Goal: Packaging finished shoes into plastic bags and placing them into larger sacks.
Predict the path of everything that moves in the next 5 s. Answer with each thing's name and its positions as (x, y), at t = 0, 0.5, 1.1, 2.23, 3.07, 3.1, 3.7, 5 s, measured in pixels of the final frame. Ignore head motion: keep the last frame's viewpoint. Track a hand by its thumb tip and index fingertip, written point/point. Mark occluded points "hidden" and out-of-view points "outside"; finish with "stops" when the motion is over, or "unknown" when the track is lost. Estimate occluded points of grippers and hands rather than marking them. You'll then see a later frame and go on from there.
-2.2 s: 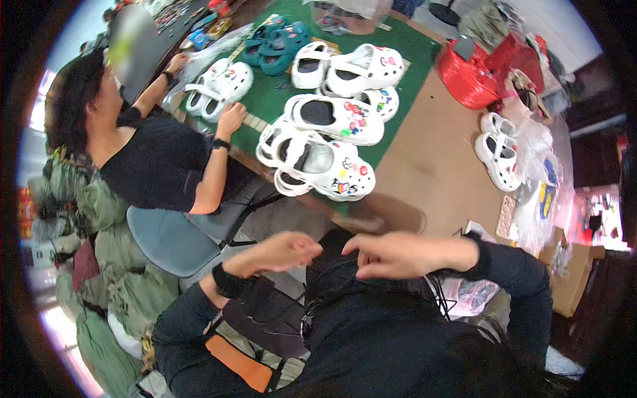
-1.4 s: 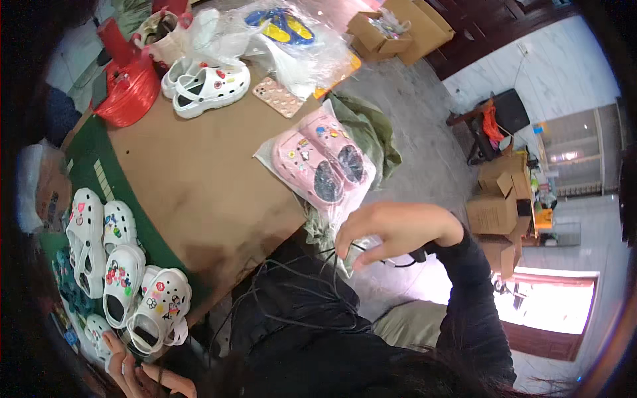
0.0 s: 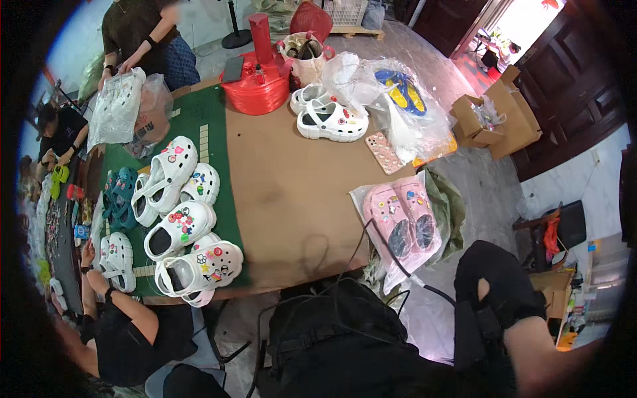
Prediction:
white clog with panda charms: (201, 270) (201, 270) (211, 267) (280, 220) (268, 231) stops
white clog with red and green charms: (180, 230) (180, 230) (187, 241) (248, 221) (235, 239) stops
clear plastic bag: (181, 282) (181, 282) hidden hidden (274, 237) (272, 236) (233, 261) (228, 253)
left hand: (165, 313)/(154, 281) (152, 313)/(133, 298) (191, 273)/(186, 251) (270, 262)/(269, 250) (270, 262)/(275, 248) (266, 261)/(272, 247) (240, 268)/(237, 256) (225, 252)/(229, 250)

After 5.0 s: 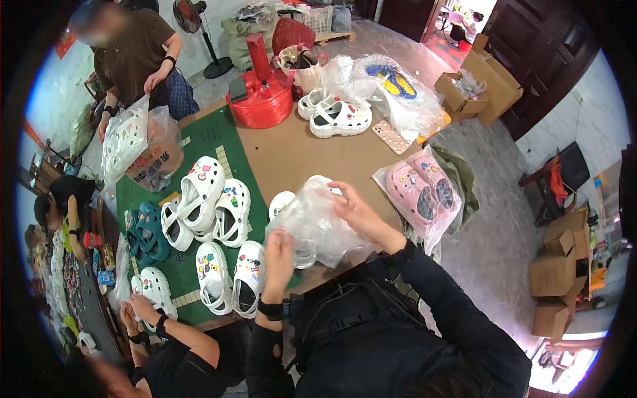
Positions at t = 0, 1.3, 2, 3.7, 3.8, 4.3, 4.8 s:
white clog with panda charms: (318, 199) (318, 199) (318, 199) (318, 199) (318, 199) (326, 211) (329, 210)
white clog with red and green charms: (286, 217) (286, 217) (286, 217) (286, 217) (286, 217) (286, 217) (294, 237)
clear plastic bag: (315, 227) (242, 178) (277, 223) (268, 201) (279, 190) (267, 206) (273, 205)
left hand: (288, 236)/(290, 235) (248, 206)/(248, 198) (283, 231)/(261, 211) (285, 226)/(278, 209) (265, 231)/(248, 210) (262, 239)/(238, 217) (252, 234)/(247, 226)
right hand: (333, 205)/(332, 191) (253, 310)/(253, 295) (305, 217)/(302, 204) unknown

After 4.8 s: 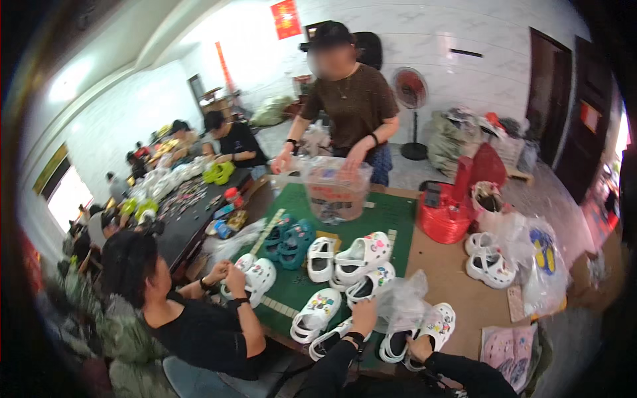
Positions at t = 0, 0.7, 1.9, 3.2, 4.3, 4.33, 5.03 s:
white clog with panda charms: (434, 332) (489, 317) (453, 340) (439, 337) (442, 330) (450, 333) (439, 335)
white clog with red and green charms: (400, 334) (461, 331) (448, 376) (424, 370) (414, 341) (422, 341) (409, 338)
clear plastic bag: (402, 301) (403, 327) (423, 305) (422, 302) (420, 317) (428, 318) (421, 319)
left hand: (370, 309)/(372, 301) (379, 328)/(381, 309) (409, 319)/(405, 306) (421, 344)/(438, 337) (391, 359)/(389, 353) (392, 359)/(387, 354) (396, 362)/(393, 358)
right hand: (407, 337)/(417, 342) (456, 328)/(455, 328) (472, 367)/(464, 357) (439, 364)/(441, 354) (439, 357)/(442, 351) (448, 356)/(452, 349) (454, 345)/(455, 343)

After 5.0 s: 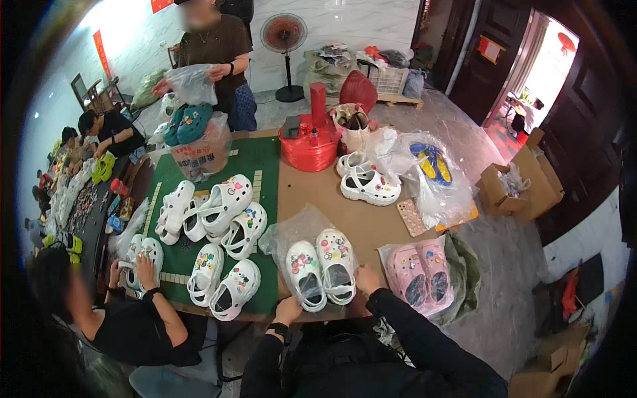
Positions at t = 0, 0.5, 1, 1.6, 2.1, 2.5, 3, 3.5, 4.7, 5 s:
white clog with panda charms: (336, 266) (343, 273) (332, 278) (337, 260) (338, 286) (400, 326) (448, 374) (435, 387) (416, 343) (416, 351)
white clog with red and green charms: (306, 276) (306, 277) (293, 287) (301, 252) (311, 293) (359, 346) (420, 380) (411, 395) (394, 358) (398, 359)
clear plastic bag: (311, 254) (325, 261) (323, 273) (320, 260) (323, 297) (364, 337) (417, 383) outside (388, 346) (392, 352)
green woven sack: (398, 355) (398, 355) (398, 355) (398, 355) (398, 355) (398, 355) (398, 355) (398, 338) (405, 348) (406, 348)
left hand: (301, 303)/(299, 300) (289, 278)/(291, 281) (260, 266)/(266, 275) (287, 280)/(290, 282) (309, 354)/(316, 356) (317, 390)/(332, 397) outside (373, 346)/(383, 340) (376, 369)/(378, 371) (374, 363)/(380, 364)
right hand: (357, 273)/(358, 270) (374, 263)/(372, 268) (388, 222)/(395, 231) (361, 282)/(350, 287) (346, 316)/(330, 308) (393, 362)/(374, 352) outside/(418, 394) outside (375, 370)/(376, 369) (417, 364)/(431, 358)

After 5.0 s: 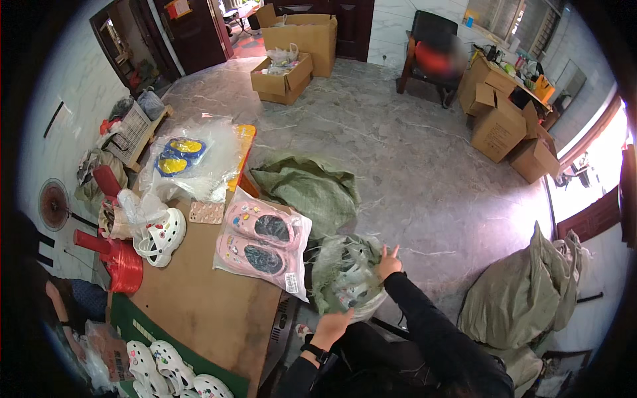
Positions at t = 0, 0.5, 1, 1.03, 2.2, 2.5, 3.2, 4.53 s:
green woven sack: (348, 277) (348, 279) (360, 284) (359, 284) (357, 289) (351, 281) (341, 290) (338, 289)
left hand: (344, 320)/(350, 313) (345, 333)/(348, 327) (326, 323)/(304, 311) (324, 325)/(306, 316) (323, 342)/(332, 346) (299, 323)/(312, 329) (297, 350)/(311, 355) (298, 368)/(302, 369)
right hand: (382, 263)/(385, 245) (373, 278)/(383, 276) (431, 272)/(428, 280) (428, 273)/(426, 282) (396, 291)/(399, 290) (414, 224)/(411, 227) (410, 235)/(411, 243) (354, 248)/(358, 253)

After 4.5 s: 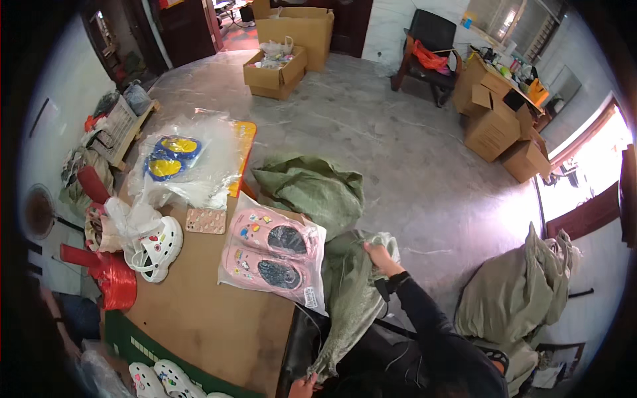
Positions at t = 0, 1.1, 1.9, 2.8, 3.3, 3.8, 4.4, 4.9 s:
green woven sack: (353, 297) (347, 291) (347, 298) (345, 282) (352, 274) (335, 292) (316, 265) (311, 272)
bagged pair of pink clogs: (273, 254) (273, 254) (263, 243) (221, 276) (204, 305) stops
left hand: (316, 379)/(319, 378) (329, 306)/(326, 303) (307, 300)/(308, 292) (274, 298)/(269, 293) (288, 306)/(293, 304) (303, 313)/(311, 312) (267, 298)/(263, 278) (273, 294)/(266, 279)
right hand: (363, 252)/(366, 256) (346, 238)/(337, 246) (275, 237)/(279, 232) (239, 275)/(249, 272) (269, 300)/(261, 294) (357, 261)/(354, 255) (314, 192)/(310, 192) (292, 217)/(290, 202)

